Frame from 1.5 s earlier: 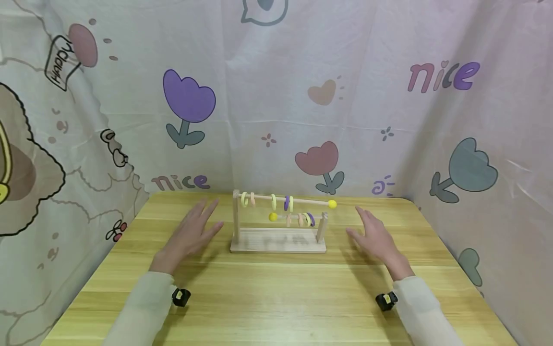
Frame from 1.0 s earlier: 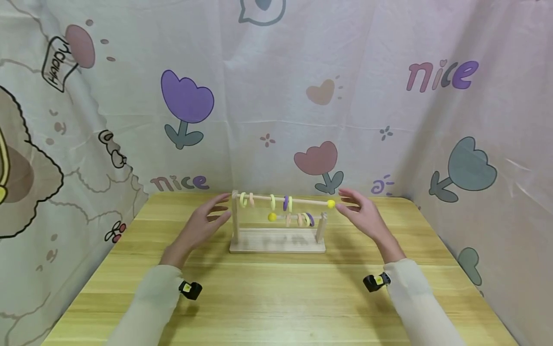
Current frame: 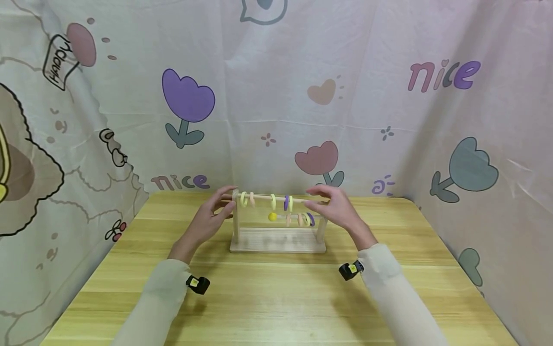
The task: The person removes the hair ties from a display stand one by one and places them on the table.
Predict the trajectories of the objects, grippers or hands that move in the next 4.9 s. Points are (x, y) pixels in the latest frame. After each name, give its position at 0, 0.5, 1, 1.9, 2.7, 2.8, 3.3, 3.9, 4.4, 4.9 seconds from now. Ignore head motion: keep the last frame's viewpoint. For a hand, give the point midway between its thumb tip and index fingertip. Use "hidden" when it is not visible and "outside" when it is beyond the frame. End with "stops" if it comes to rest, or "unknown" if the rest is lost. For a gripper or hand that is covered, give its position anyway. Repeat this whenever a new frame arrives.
yellow hair tie: (291, 204) (291, 204) (292, 202) (295, 202) (308, 202) (311, 202) (320, 202) (330, 202) (335, 202) (341, 204)
right hand: (300, 199) (288, 203) (283, 203) (287, 204) (301, 205) (304, 205) (313, 204) (322, 204) (327, 205) (336, 207)

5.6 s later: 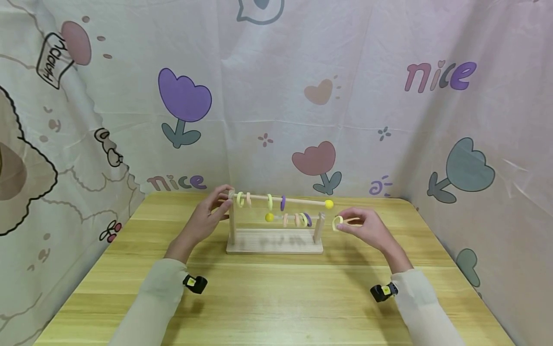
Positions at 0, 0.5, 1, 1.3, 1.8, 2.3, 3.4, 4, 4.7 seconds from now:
yellow hair tie: (338, 223) (336, 234) (335, 246) (336, 252) (336, 260) (341, 264) (344, 269) (349, 269) (349, 268)
right hand: (333, 224) (331, 235) (331, 247) (332, 253) (332, 263) (339, 267) (340, 270) (345, 272) (327, 242)

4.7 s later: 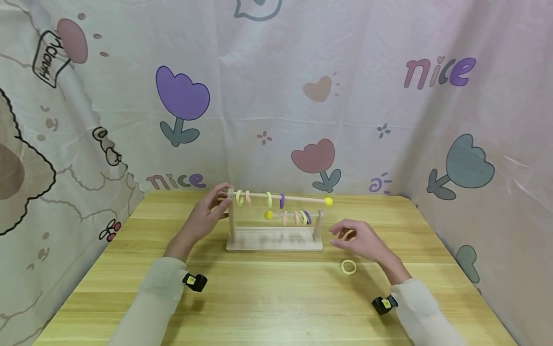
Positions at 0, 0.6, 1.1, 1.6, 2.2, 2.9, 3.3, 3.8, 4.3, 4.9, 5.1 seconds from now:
purple hair tie: (282, 201) (282, 201) (282, 201) (282, 201) (282, 201) (288, 202) (297, 202) (304, 202) (318, 204) (325, 204) (327, 203)
right hand: (326, 240) (302, 223) (290, 217) (282, 214) (275, 210) (283, 209) (291, 209) (298, 209) (309, 211) (322, 209) (326, 209)

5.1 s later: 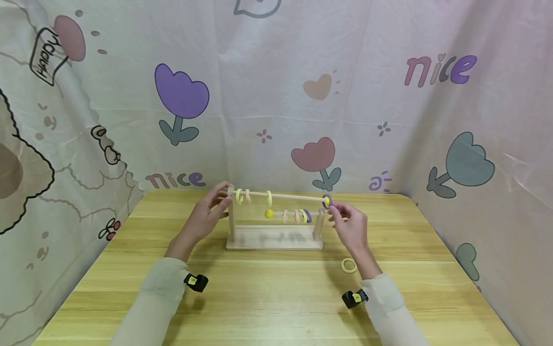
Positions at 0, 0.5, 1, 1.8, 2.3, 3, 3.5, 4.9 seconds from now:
purple hair tie: (327, 202) (334, 199) (337, 204) (328, 231) (326, 247) (326, 260) stops
right hand: (326, 208) (331, 206) (335, 210) (328, 238) (327, 253) (327, 265) (331, 266) (334, 267)

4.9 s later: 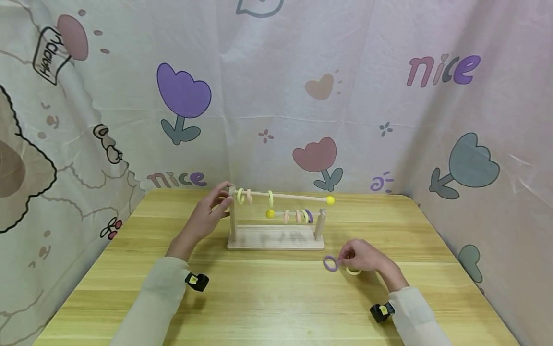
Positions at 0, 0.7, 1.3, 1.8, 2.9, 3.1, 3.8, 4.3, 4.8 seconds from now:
right hand: (335, 267) (328, 261) (332, 263) (322, 246) (284, 216) (279, 214) (266, 207) stops

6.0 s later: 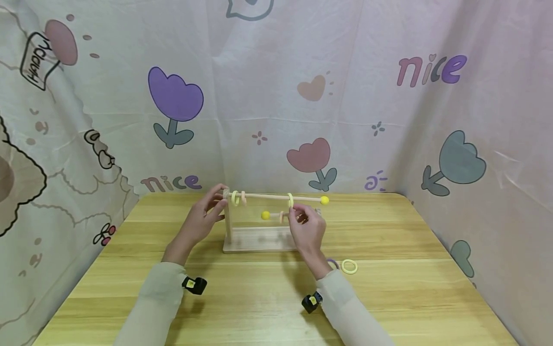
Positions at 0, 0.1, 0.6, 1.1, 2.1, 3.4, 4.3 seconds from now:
yellow hair tie: (290, 200) (295, 200) (309, 200) (319, 199) (332, 203) (313, 251) (312, 259)
right hand: (288, 209) (290, 209) (306, 208) (316, 208) (330, 212) (314, 257) (314, 263)

